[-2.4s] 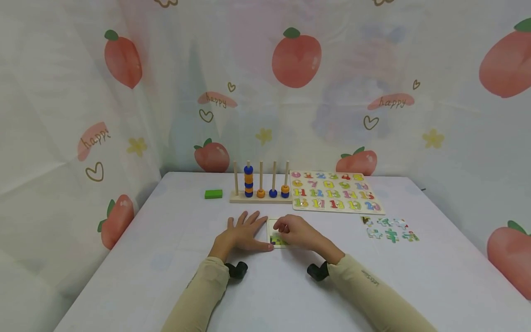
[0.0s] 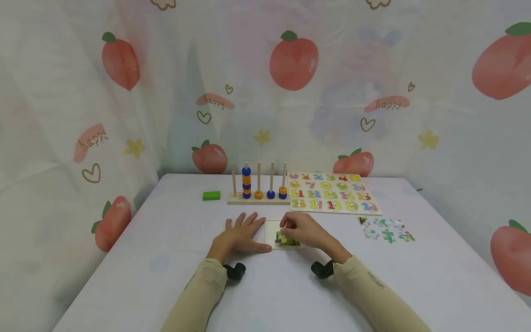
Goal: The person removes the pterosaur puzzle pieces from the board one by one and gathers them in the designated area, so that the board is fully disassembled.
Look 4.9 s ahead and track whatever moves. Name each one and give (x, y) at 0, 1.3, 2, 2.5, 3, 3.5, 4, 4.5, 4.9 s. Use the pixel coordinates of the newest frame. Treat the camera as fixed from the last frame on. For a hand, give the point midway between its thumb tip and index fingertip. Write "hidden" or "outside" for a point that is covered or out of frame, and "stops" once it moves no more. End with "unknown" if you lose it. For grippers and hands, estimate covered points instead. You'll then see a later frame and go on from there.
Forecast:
green jigsaw corner piece with a dark patch: (280, 237) (308, 235) (328, 235) (343, 234) (358, 237) (373, 240) (381, 244) stops
right hand: (291, 229) (317, 227) (336, 228) (351, 228) (366, 231) (382, 234) (389, 237) (386, 240) (386, 241)

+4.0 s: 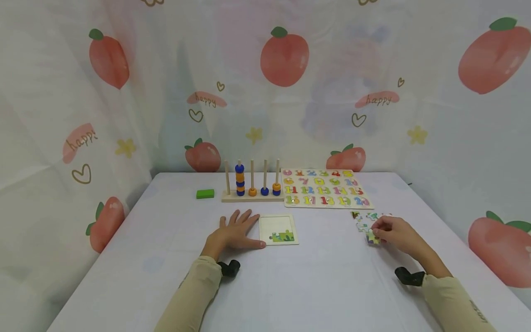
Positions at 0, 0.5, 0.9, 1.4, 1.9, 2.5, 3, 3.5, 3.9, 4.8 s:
right hand: (381, 231) (378, 234) (378, 235) (366, 228) (344, 224) (320, 224) (307, 227) (296, 228) (290, 229) (288, 236)

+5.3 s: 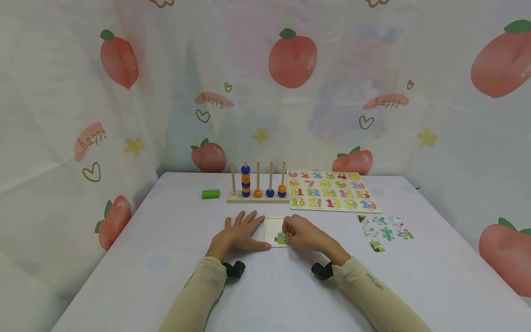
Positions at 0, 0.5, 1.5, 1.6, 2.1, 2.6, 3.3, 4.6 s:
green jigsaw edge piece: (281, 238) (282, 238) (295, 235) (297, 235) (310, 234) (324, 233) (350, 231) (389, 236)
right hand: (294, 237) (294, 235) (310, 230) (312, 230) (323, 230) (335, 227) (361, 224) (402, 230)

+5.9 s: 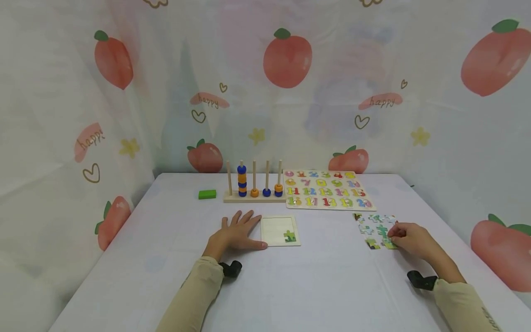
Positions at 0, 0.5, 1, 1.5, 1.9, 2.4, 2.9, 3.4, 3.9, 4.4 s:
right hand: (399, 237) (395, 233) (379, 228) (360, 226) (346, 228) (326, 229) (305, 232) (297, 235) (297, 237) (297, 239)

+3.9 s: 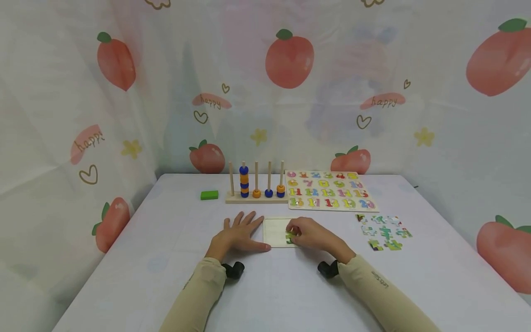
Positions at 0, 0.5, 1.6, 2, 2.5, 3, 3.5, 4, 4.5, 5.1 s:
green jigsaw corner piece with a leaf pattern: (291, 238) (292, 239) (294, 238) (300, 236) (314, 232) (331, 229) (344, 230) (360, 231) (378, 233) (399, 235)
right hand: (299, 237) (300, 240) (303, 231) (308, 229) (321, 226) (337, 224) (351, 224) (366, 224) (384, 225) (403, 226)

